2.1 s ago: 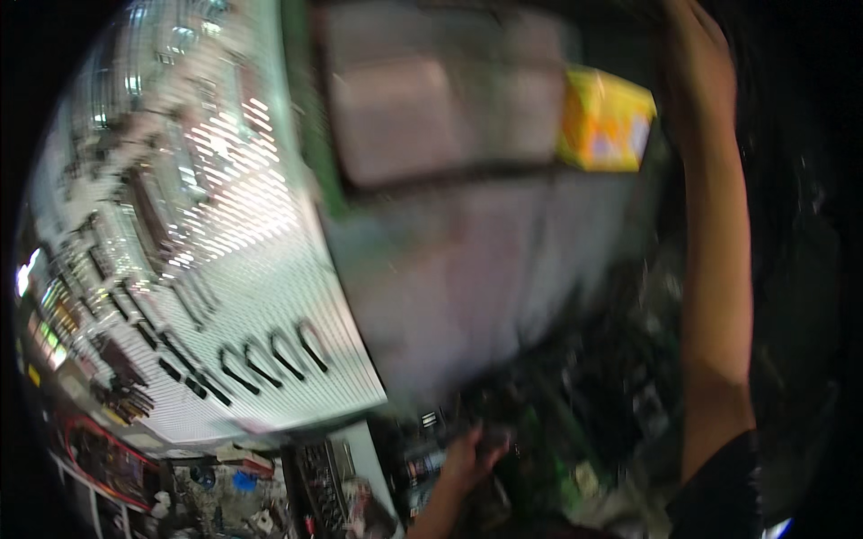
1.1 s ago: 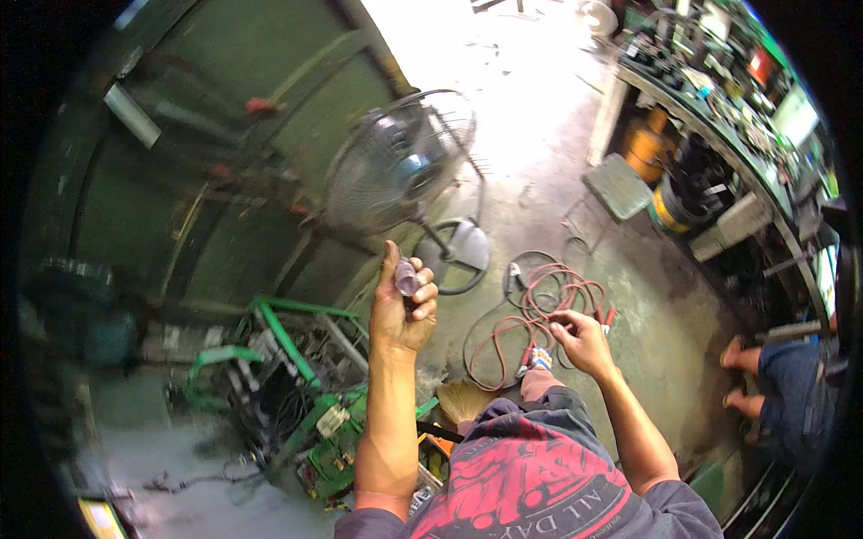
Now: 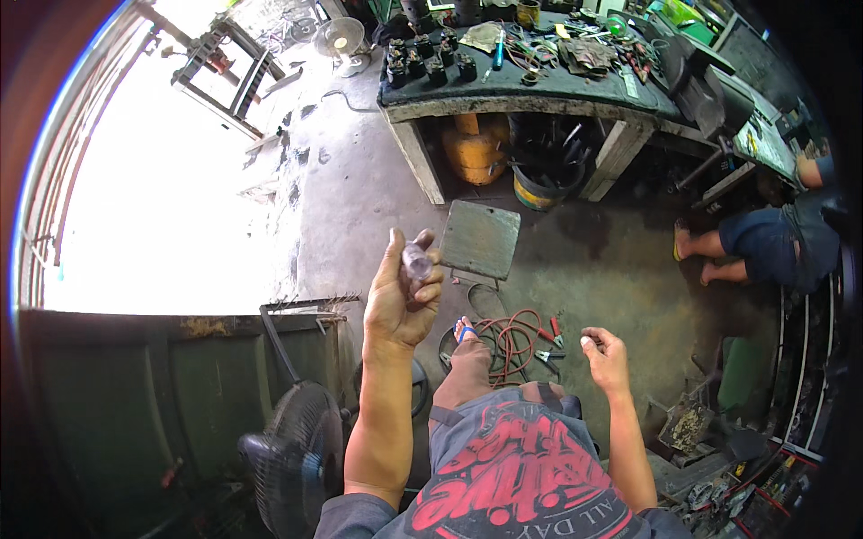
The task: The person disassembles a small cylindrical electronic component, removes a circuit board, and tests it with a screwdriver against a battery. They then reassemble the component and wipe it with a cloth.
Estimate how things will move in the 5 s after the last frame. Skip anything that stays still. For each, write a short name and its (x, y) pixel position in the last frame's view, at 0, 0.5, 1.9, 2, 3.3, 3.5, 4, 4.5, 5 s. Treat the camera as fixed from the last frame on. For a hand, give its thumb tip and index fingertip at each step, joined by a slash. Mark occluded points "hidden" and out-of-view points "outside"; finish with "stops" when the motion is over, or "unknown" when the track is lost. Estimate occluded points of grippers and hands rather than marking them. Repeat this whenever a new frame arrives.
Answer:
clear-handled test light probe: (415, 260) (417, 126) (477, 49) (476, 51) (475, 72) (473, 72) (478, 72) (492, 71) (491, 71)
left hand: (388, 229)/(425, 237) (395, 110)/(430, 106) (475, 48)/(470, 40) (472, 49)/(468, 41) (455, 67)/(472, 66) (458, 69)/(473, 67) (459, 66)/(476, 65) (475, 64)/(487, 71) (477, 67)/(487, 68)
right hand: (583, 341)/(583, 333) (519, 209)/(519, 201) (498, 63)/(501, 48) (495, 65)/(499, 49) (478, 75)/(481, 56) (478, 75)/(481, 56) (480, 75)/(486, 56) (492, 76)/(503, 65) (493, 75)/(503, 69)

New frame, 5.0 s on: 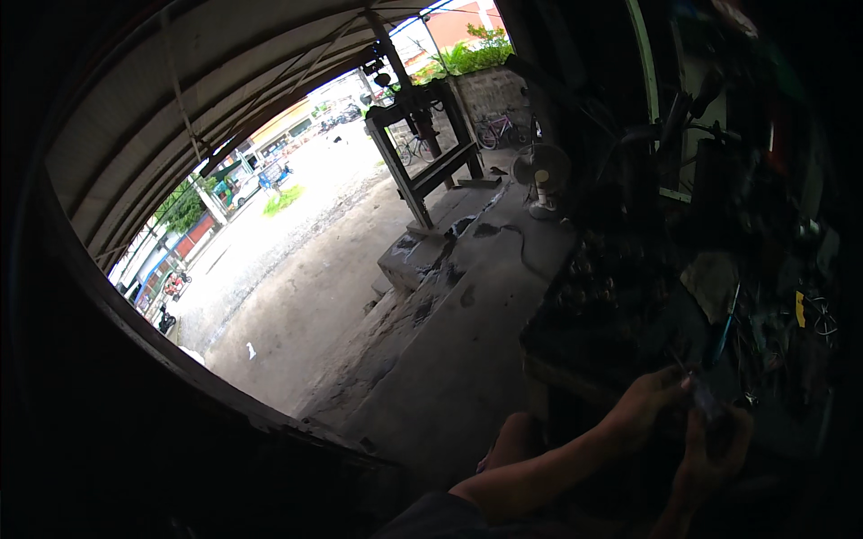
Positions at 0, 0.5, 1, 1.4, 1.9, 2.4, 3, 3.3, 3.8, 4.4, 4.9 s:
clear-handled test light probe: (701, 393) (694, 396) (684, 399) (689, 403) (689, 412) (685, 415) (675, 403) (566, 280) (359, 349) (311, 397) (289, 350)
left hand: (688, 376)/(698, 369) (680, 373)/(692, 372) (678, 373)/(683, 370) (691, 381)/(692, 371) (694, 397)/(693, 379) (692, 401)/(690, 385) (683, 377)/(681, 359) (556, 270)/(552, 254) (357, 346)/(358, 346) (307, 387)/(308, 388) (283, 344)/(283, 348)
right hand: (699, 413)/(720, 408) (689, 418)/(709, 410) (680, 428)/(700, 409) (684, 433)/(703, 414) (680, 445)/(699, 426) (676, 447)/(694, 429) (673, 446)/(691, 427) (670, 427)/(681, 408) (478, 481)/(489, 468) (422, 447)/(438, 443) (486, 439)/(491, 442)

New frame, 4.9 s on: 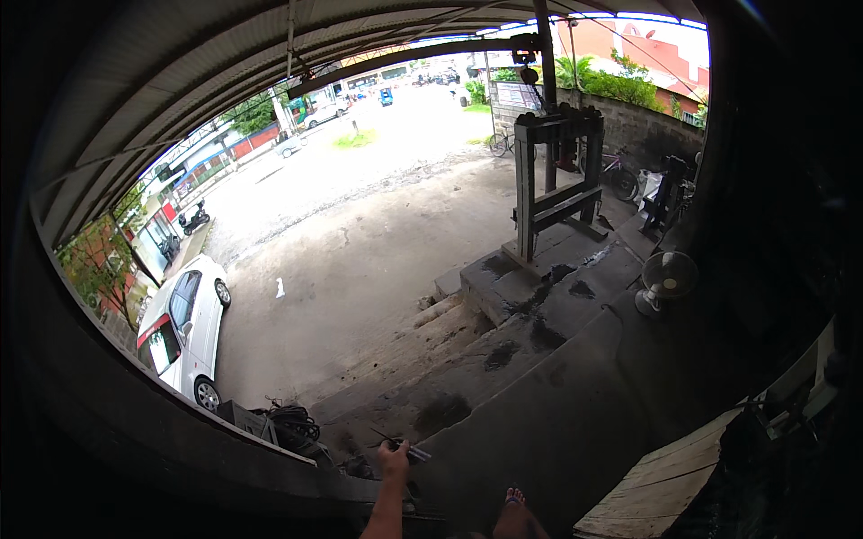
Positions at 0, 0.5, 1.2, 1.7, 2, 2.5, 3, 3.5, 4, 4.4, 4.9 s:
clear-handled test light probe: (411, 450) (378, 430) (505, 331) (627, 431) (621, 416) (641, 412) (615, 429) (604, 423) (610, 442) hidden hidden
left hand: (405, 441)/(402, 442) (368, 421)/(363, 425) (512, 323)/(506, 326) (641, 421)/(633, 412) (631, 414)/(626, 416) (651, 410)/(646, 414) (626, 420)/(621, 424) (612, 413)/(608, 411) (619, 434)/(616, 430) (630, 442)/(623, 436) (648, 443)/(633, 433)
right hand: outside (590, 421)/(592, 421) (526, 531)/(526, 532) outside outside outside outside outside outside unknown

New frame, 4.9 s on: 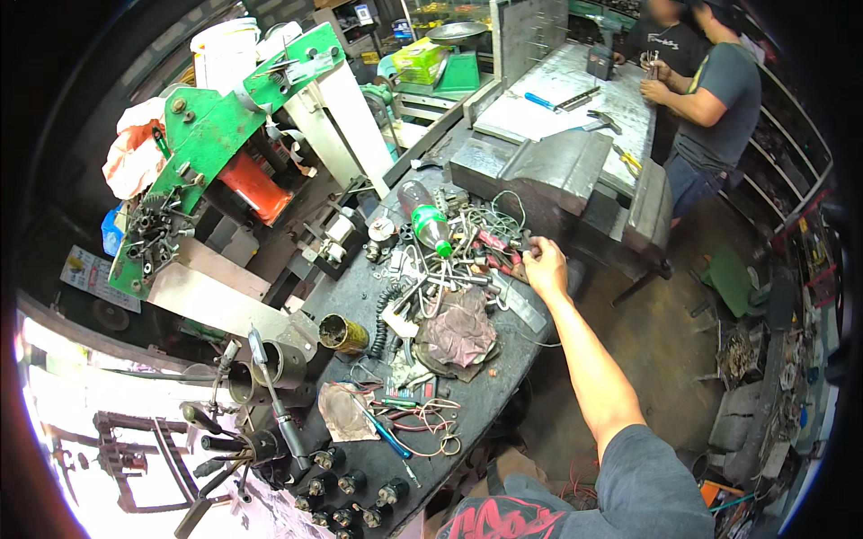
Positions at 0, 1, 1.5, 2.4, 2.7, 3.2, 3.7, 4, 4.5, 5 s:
clear-handled test light probe: hidden (412, 468) (427, 430) (395, 336) (337, 355) (371, 394) (389, 386) (400, 383) (402, 400) (399, 416)
black test light with green wire: (520, 247) (592, 245) (587, 264) (460, 321) (449, 338) (508, 373) (485, 419) (507, 389) (509, 373) (502, 377)
left hand: outside (381, 459)/(380, 442) (406, 402)/(415, 389) (421, 310)/(414, 308) (369, 322)/(371, 324) (350, 380)/(361, 365) (368, 374)/(382, 359) (369, 375)/(382, 355) (401, 404)/(386, 378) (409, 423)/(386, 398)
right hand: (525, 257)/(529, 246) (588, 246)/(592, 244) (615, 251)/(605, 247) (514, 337)/(521, 311) (434, 433)/(422, 406) (463, 387)/(450, 367) (442, 419)/(442, 398) (453, 395)/(452, 377) (487, 378)/(471, 367) (488, 385)/(471, 379)

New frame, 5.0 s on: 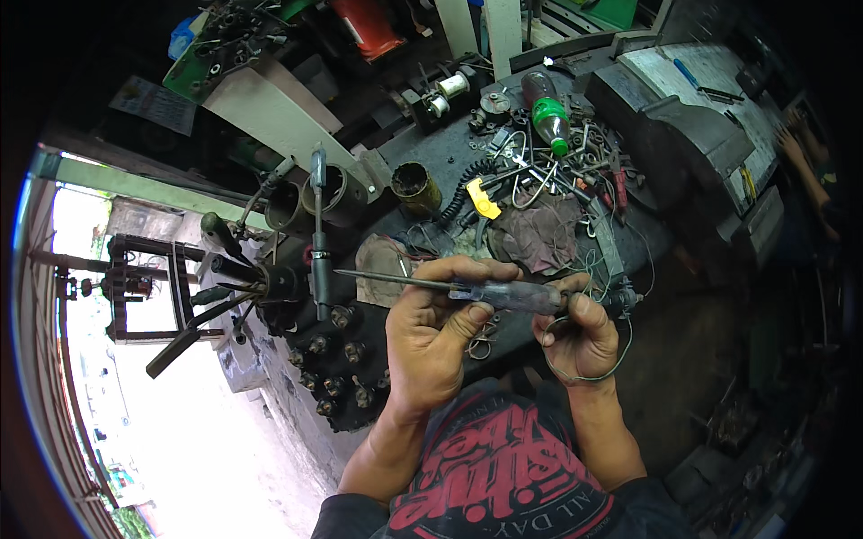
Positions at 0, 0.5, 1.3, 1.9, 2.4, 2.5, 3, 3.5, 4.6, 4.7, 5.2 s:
clear-handled test light probe: (485, 292) (486, 296) (486, 306) (477, 308) (483, 314) (483, 313) (493, 312) (486, 311) (430, 299) (418, 323) (361, 419)
black test light with green wire: (600, 299) (603, 312) (617, 323) (621, 327) (623, 336) (622, 331) (612, 319) (601, 318) (587, 200) (593, 200) hidden
left hand: (493, 306)/(480, 264) (490, 312)/(472, 271) (497, 326)/(474, 284) (488, 332)/(462, 289) (490, 335)/(466, 297) (489, 333)/(464, 295) (491, 333)/(471, 287) (485, 331)/(461, 279) (447, 320)/(440, 294) (430, 342)/(426, 318) (362, 414)/(353, 397)
right hand: (582, 301)/(565, 286) (581, 312)/(568, 291) (594, 326)/(585, 298) (591, 338)/(589, 302) (582, 349)/(580, 310) (584, 345)/(579, 308) (588, 319)/(565, 301) (585, 312)/(560, 305) (573, 188)/(565, 200) (570, 216)/(575, 221) (432, 375)/(445, 364)

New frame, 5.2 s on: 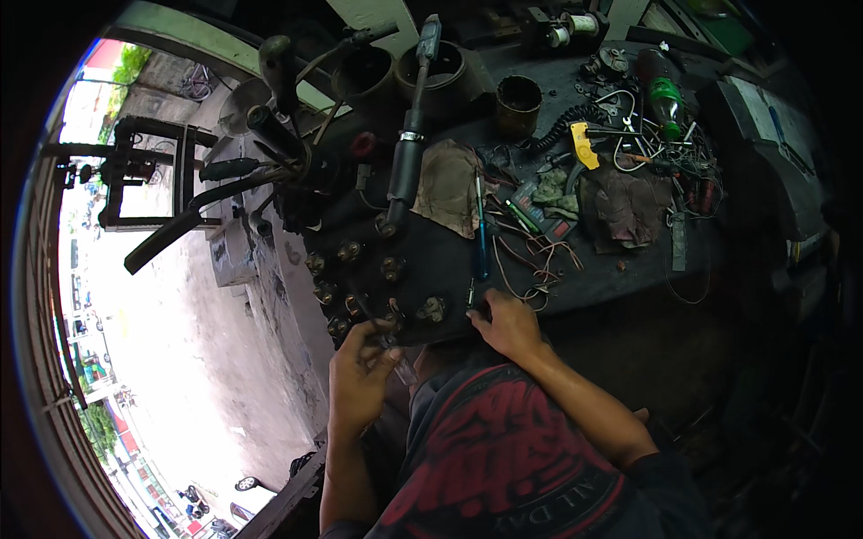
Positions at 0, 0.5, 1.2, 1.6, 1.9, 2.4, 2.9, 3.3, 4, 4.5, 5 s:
clear-handled test light probe: (394, 354) (355, 333) (357, 329) (359, 333) (355, 346) (351, 364) (350, 367) (351, 358) (352, 362) (346, 369) (347, 371)
small bulb and spring insert: (471, 294) (476, 292) (368, 402) (384, 402) (388, 394) (406, 391) (401, 389) (402, 378) (404, 382) (394, 394) (396, 396)
left hand: (398, 349)/(388, 326) (323, 314)/(355, 302) (319, 314)/(344, 299) (326, 328)/(338, 306) (328, 347)/(332, 319) (333, 376)/(320, 340) (323, 389)/(317, 344) (328, 377)/(319, 333) (327, 380)/(322, 337) (325, 387)/(316, 341) (325, 390)/(320, 342)
right hand: (474, 315)/(489, 306) (476, 297)/(494, 287) (392, 411)/(385, 397) (403, 407)/(406, 390) (395, 397)/(402, 368) (423, 395)/(431, 371) (412, 397)/(420, 369) (414, 391)/(422, 363) (416, 392)/(424, 364) (405, 404)/(414, 377) (420, 403)/(421, 380)

